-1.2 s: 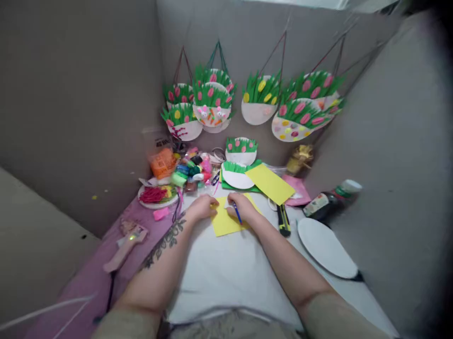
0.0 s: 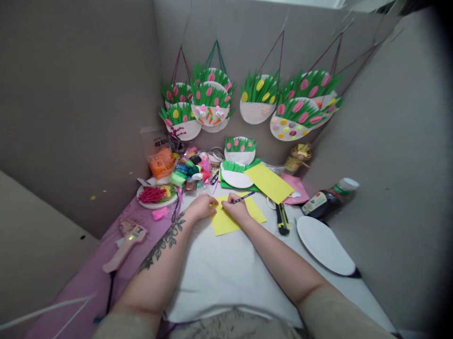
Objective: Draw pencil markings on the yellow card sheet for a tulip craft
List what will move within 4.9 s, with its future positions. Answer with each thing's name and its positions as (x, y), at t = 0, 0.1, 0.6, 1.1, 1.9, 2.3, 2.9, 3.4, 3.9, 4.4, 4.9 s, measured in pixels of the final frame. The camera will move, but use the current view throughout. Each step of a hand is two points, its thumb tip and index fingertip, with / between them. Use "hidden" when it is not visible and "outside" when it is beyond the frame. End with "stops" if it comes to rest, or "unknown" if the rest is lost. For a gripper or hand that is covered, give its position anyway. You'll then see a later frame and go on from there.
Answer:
blue pencil: (241, 199) (240, 198) (241, 199) (240, 199) (243, 198) (245, 196) (257, 204) (241, 210) (256, 202) (249, 205) (239, 196)
left hand: (215, 211)/(217, 204) (215, 211)/(218, 204) (215, 211)/(217, 204) (215, 211)/(217, 204) (215, 211)/(217, 204) (216, 206)/(218, 204) (215, 205)/(217, 202) (213, 206)/(216, 203) (222, 212)/(220, 197) (208, 203)/(209, 202) (210, 208)/(212, 211)
right hand: (225, 202)/(231, 206) (224, 203)/(230, 206) (224, 201)/(230, 205) (223, 200)/(230, 204) (224, 200)/(231, 204) (232, 189)/(234, 198) (241, 190)/(238, 194) (233, 203)/(235, 199) (243, 193)/(247, 193) (241, 193)/(239, 194) (224, 196)/(231, 200)

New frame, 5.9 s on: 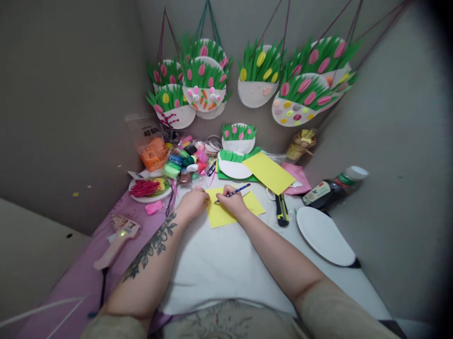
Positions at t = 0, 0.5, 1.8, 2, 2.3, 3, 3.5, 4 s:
blue pencil: (235, 192) (235, 192) (246, 188) (246, 190) (248, 191) (241, 190) stops
right hand: (219, 194)/(226, 198) (220, 195)/(227, 198) (230, 185)/(233, 190) (229, 186)/(231, 191) (229, 188)/(232, 192) (224, 189)/(232, 194) stops

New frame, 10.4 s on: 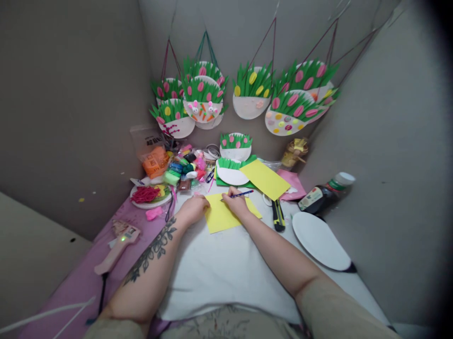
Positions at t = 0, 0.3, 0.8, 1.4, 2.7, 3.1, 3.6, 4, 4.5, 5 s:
blue pencil: (239, 195) (240, 194) (239, 194) (257, 195) (242, 194) (247, 192) (244, 196) stops
left hand: (204, 209)/(209, 210) (204, 209)/(210, 210) (204, 208)/(209, 210) (200, 199)/(206, 199) (214, 202)/(217, 202) stops
right hand: (225, 194)/(231, 199) (226, 195)/(231, 199) (227, 197)/(232, 199) (242, 188)/(242, 193) (226, 197)/(234, 200) (232, 191)/(238, 196) (230, 195)/(237, 199) stops

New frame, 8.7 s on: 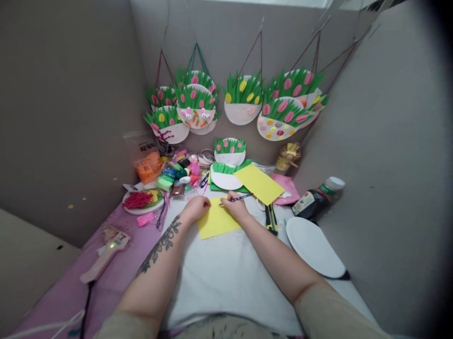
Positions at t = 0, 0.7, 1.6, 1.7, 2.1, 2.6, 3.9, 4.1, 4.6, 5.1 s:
blue pencil: (236, 200) (237, 199) (238, 199) (238, 199) (239, 197) (252, 200) (243, 202) (241, 201) (237, 206) (237, 205)
left hand: (206, 207)/(210, 207) (206, 207)/(210, 207) (206, 207)/(210, 207) (206, 207)/(210, 207) (206, 207)/(210, 207) (200, 196)/(203, 194) (198, 203)/(201, 203) (205, 205)/(207, 206) (207, 210)/(212, 210) (207, 210)/(212, 210)
right hand: (223, 199)/(230, 202) (223, 199)/(230, 203) (225, 199)/(232, 203) (226, 199)/(232, 203) (227, 200)/(232, 203) (244, 191)/(244, 189) (237, 194)/(237, 193) (226, 198)/(227, 202) (222, 204)/(229, 209) (223, 203)/(229, 209)

